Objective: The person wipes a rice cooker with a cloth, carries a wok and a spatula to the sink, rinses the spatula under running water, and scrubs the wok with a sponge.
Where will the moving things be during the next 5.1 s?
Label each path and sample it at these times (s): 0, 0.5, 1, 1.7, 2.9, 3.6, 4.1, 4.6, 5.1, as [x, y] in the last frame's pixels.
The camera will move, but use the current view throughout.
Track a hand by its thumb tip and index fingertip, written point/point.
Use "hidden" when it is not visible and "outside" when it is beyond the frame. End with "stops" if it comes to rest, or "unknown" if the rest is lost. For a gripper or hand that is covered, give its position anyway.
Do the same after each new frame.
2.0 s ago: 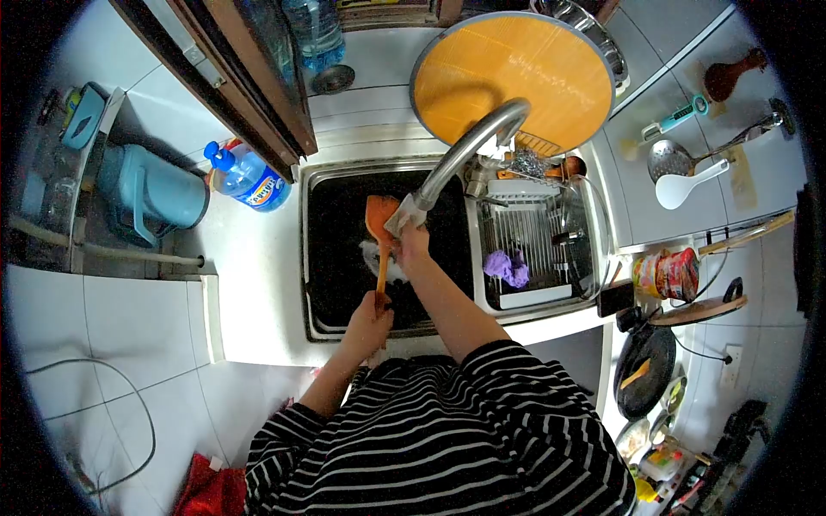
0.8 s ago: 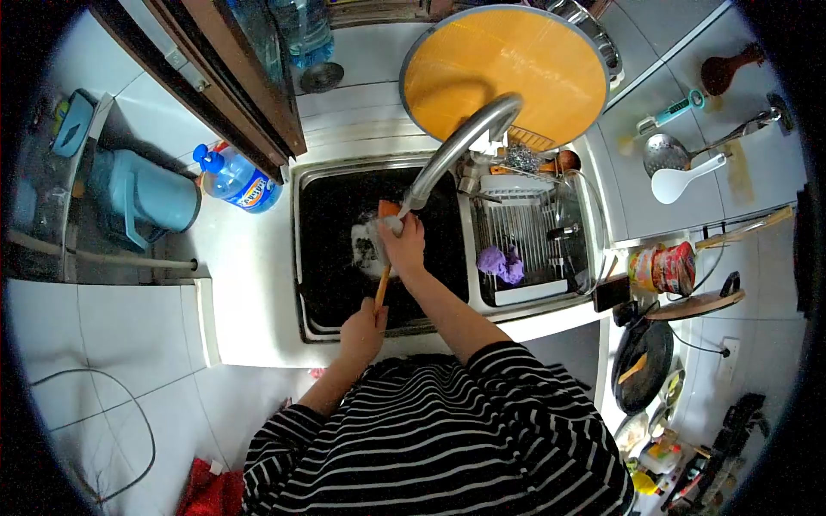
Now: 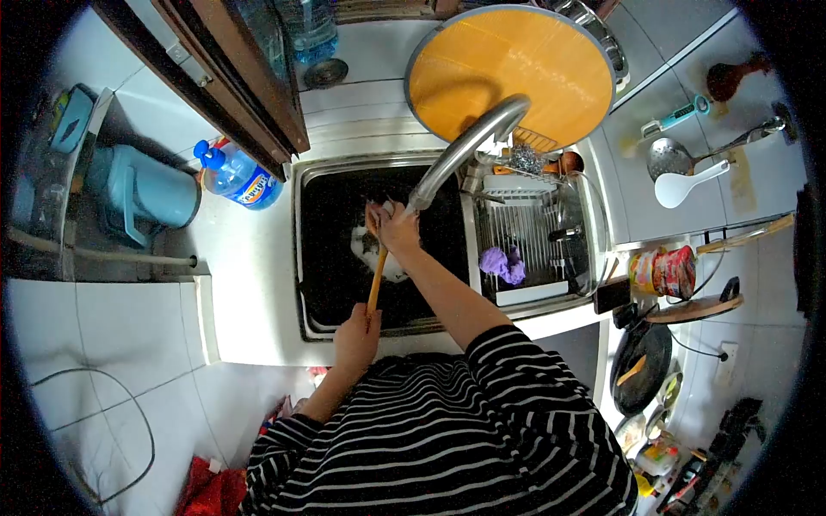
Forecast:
orange spatula with wooden handle: [381, 261] [372, 251] [385, 247] [388, 237] [394, 263] [383, 263] [372, 264] [379, 242] [381, 252]
gray sponge: [386, 210] [379, 228] [399, 211] [381, 238] [404, 205] [412, 231] [403, 207] [398, 210] [400, 224]
left hand: [377, 313]/[367, 315] [372, 301]/[362, 305] [391, 284]/[388, 295] [391, 279]/[387, 271] [379, 327]/[369, 321] [375, 319]/[364, 302] [366, 337]/[355, 319] [384, 309]/[370, 288] [376, 319]/[364, 301]
right hand: [383, 206]/[390, 202] [384, 218]/[383, 220] [400, 206]/[386, 212] [382, 231]/[385, 233] [406, 210]/[407, 210] [399, 231]/[403, 233] [411, 199]/[406, 201] [388, 216]/[392, 213] [405, 221]/[413, 223]

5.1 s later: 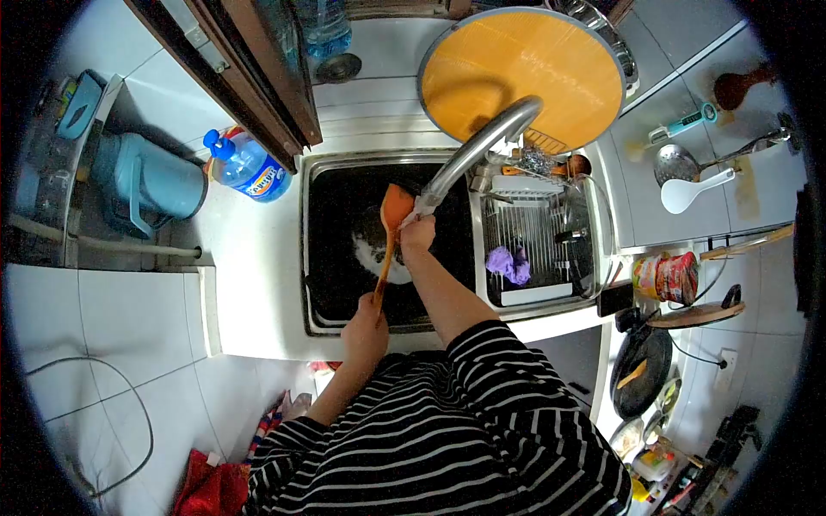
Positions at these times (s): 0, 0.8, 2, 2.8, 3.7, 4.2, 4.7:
orange spatula with wooden handle: [390, 248] [389, 246] [392, 255] [391, 251] [396, 258] [427, 276] [503, 262]
gray sponge: [409, 221] [376, 231] stops
left hand: [383, 315]/[371, 296] [374, 313]/[364, 300] [388, 297]/[381, 298] [371, 303]/[377, 307] [381, 299]/[391, 301] [415, 318]/[418, 321] [454, 330]/[453, 314]
right hand: [413, 218]/[421, 220] [413, 209]/[404, 215] [386, 210]/[394, 192] [493, 198]/[483, 197] [483, 209]/[479, 206] [442, 305]/[430, 275] [493, 281]/[497, 270]

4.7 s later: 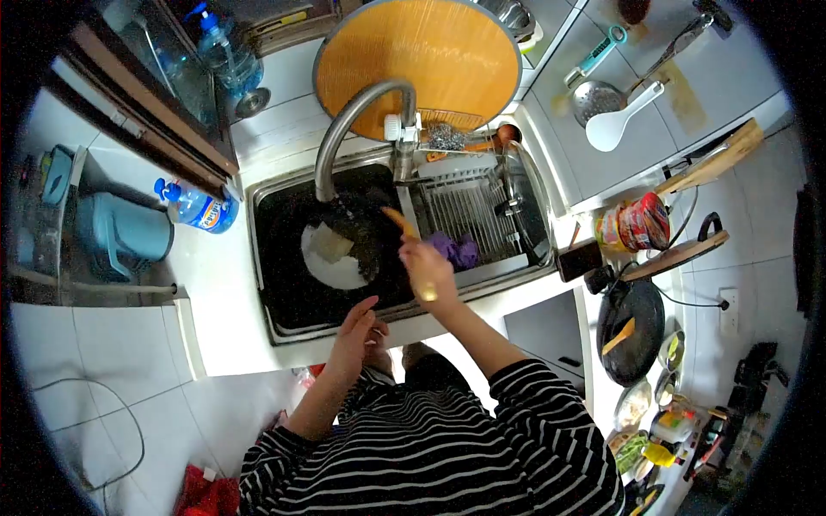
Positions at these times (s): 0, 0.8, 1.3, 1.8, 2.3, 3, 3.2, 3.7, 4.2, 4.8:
orange spatula with wooden handle: [410, 240] [430, 306] [607, 373] [684, 409] [703, 395] [702, 387] [699, 383] [707, 383] stops
left hand: [373, 313]/[376, 300] [389, 358]/[399, 355] [576, 390]/[589, 375] [678, 421]/[681, 415] [699, 407]/[699, 403] [699, 397]/[698, 393] [695, 392]/[695, 389] [698, 390]/[701, 381] [695, 373]/[691, 365] [425, 324]/[442, 301]
right hand: [405, 261]/[405, 249] [428, 318]/[429, 313] [631, 391]/[630, 385] [695, 424]/[695, 419] [722, 403]/[712, 402] [721, 391]/[712, 392] [718, 387]/[710, 388] [708, 402]/[708, 395] [703, 396]/[702, 380] [511, 289]/[482, 276]

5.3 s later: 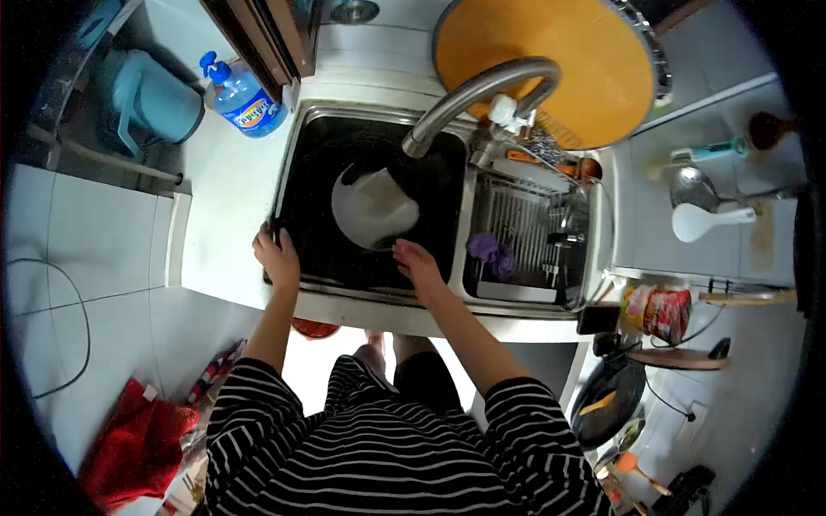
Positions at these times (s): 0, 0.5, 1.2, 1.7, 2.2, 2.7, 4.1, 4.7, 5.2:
gray sponge: [381, 195] [381, 189] [335, 182] [347, 159] [353, 152] [399, 252] [291, 205] [290, 192] [308, 206]
left hand: [281, 231]/[267, 223] [286, 241]/[285, 240] [287, 242]/[290, 241] [288, 242]/[290, 248] [287, 243]/[289, 237] stops
right hand: [402, 246]/[397, 240] [368, 218]/[371, 196] [324, 212]/[327, 192] [344, 185]/[335, 159] [353, 177]/[340, 152] [403, 271]/[396, 255] [294, 235]/[286, 210] [293, 227]/[284, 202] [308, 238]/[302, 212]

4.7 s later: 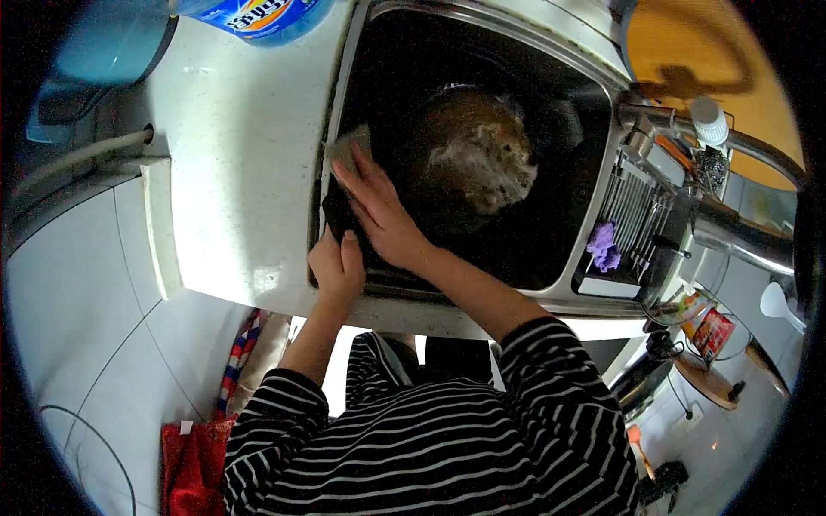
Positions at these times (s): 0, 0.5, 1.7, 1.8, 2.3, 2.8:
gray sponge: [350, 150] [375, 164] [500, 80] [518, 109] [524, 200] [437, 207]
right hand: [354, 205]/[337, 166] [373, 211]/[363, 170] [508, 122]/[479, 90] [521, 153]/[499, 127] [521, 233]/[512, 211] [441, 242]/[421, 214]

